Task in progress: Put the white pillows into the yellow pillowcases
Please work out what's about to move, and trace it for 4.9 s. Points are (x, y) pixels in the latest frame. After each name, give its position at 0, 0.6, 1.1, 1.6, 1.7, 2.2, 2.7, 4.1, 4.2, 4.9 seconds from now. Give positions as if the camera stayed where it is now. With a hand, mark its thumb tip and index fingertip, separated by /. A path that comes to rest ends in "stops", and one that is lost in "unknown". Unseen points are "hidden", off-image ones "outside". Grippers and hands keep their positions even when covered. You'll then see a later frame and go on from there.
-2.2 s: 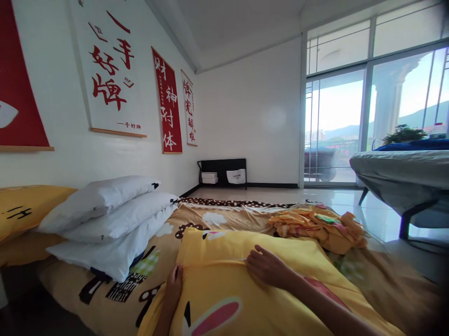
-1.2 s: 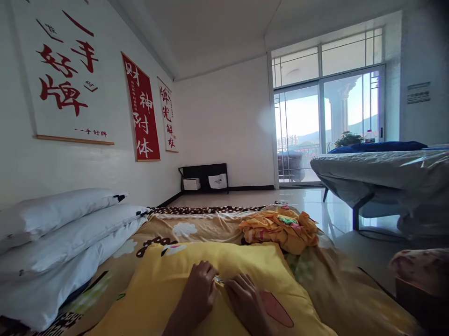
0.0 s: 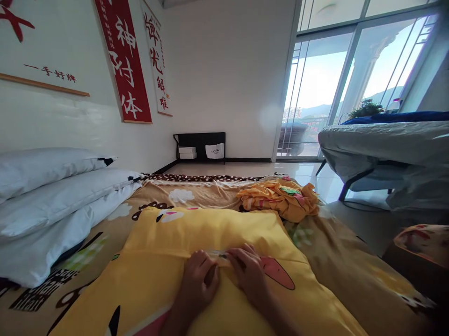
left hand: (215, 267)/(217, 270) (215, 266)/(215, 272) (215, 261)/(218, 260) (216, 261)/(219, 262) (216, 262)/(219, 264) (212, 259)/(216, 255) (218, 260)/(220, 254) (255, 272)/(257, 268) (258, 274)/(262, 267) (251, 282)/(262, 279)
right hand: (228, 253)/(225, 257) (226, 258)/(228, 260) (227, 257)/(228, 256) (229, 257)/(227, 256) (229, 257)/(227, 259) (224, 258)/(223, 261) (230, 253)/(226, 260) (262, 251)/(264, 253) (267, 247)/(265, 251) (265, 267)/(256, 264)

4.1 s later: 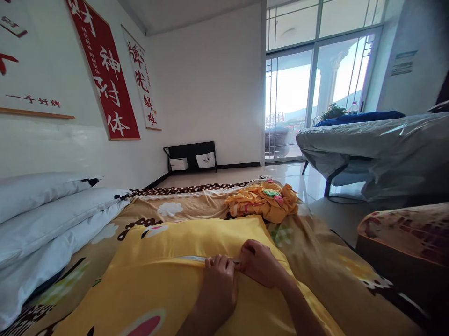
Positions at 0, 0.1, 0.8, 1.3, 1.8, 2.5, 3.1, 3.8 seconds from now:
left hand: (234, 277)/(236, 273) (236, 279)/(241, 271) (231, 288)/(241, 284) (231, 288)/(239, 288) (221, 270)/(228, 271) (233, 270)/(232, 274) (229, 266)/(231, 267) (228, 264)/(231, 267)
right hand: (241, 255)/(243, 257) (246, 251)/(244, 255) (244, 271)/(236, 270) (242, 272)/(236, 272) (240, 269)/(236, 273) (243, 265)/(242, 271) (245, 267)/(255, 270) (250, 256)/(250, 262)

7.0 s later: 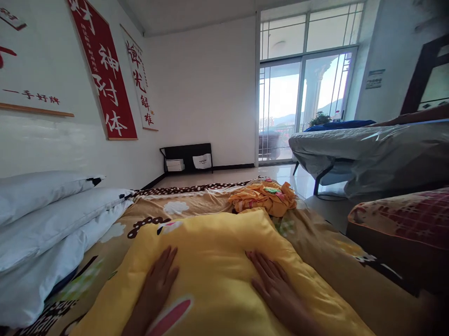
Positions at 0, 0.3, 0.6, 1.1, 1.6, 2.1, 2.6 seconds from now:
pillow in yellow cartoon pillowcase: (214, 280) (216, 280) (214, 281) (207, 269) stops

